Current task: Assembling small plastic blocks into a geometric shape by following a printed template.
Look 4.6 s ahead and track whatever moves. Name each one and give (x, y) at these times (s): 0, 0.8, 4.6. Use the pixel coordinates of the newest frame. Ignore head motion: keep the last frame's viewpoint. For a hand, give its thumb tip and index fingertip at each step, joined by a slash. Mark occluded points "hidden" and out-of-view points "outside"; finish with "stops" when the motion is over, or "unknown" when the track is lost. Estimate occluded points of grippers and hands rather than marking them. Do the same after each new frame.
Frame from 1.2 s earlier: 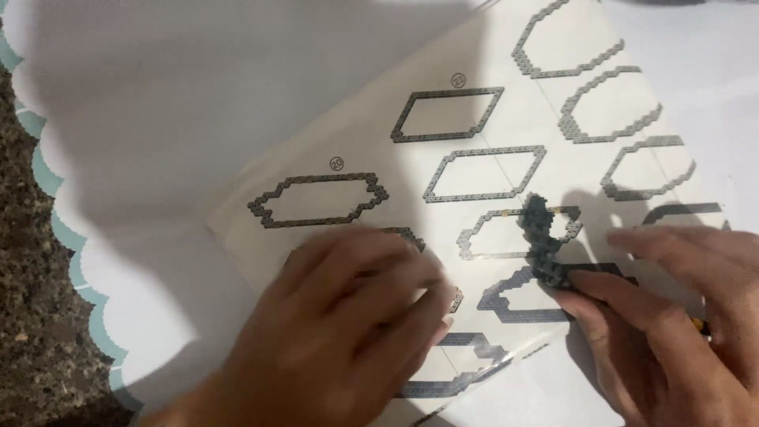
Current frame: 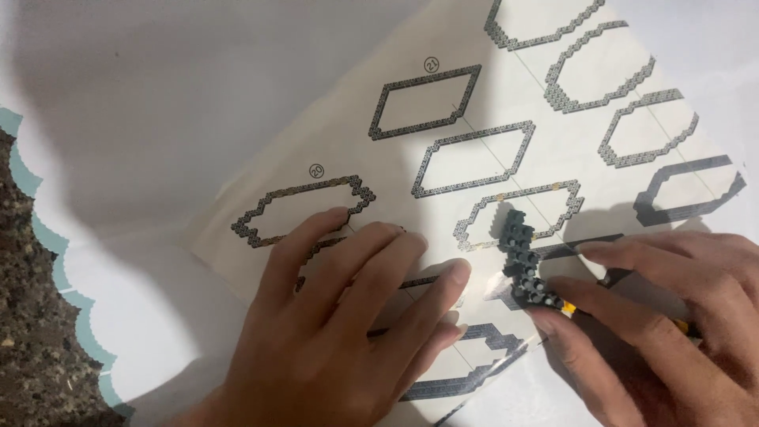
dark gray block assembly with yellow pieces: (549, 299) (525, 288) (527, 318)
left hand: (461, 326)/(452, 280) (453, 323)/(451, 273) (441, 331)/(441, 246)
right hand: (534, 310)/(559, 277) (528, 306)/(535, 271) (646, 305)/(654, 377)

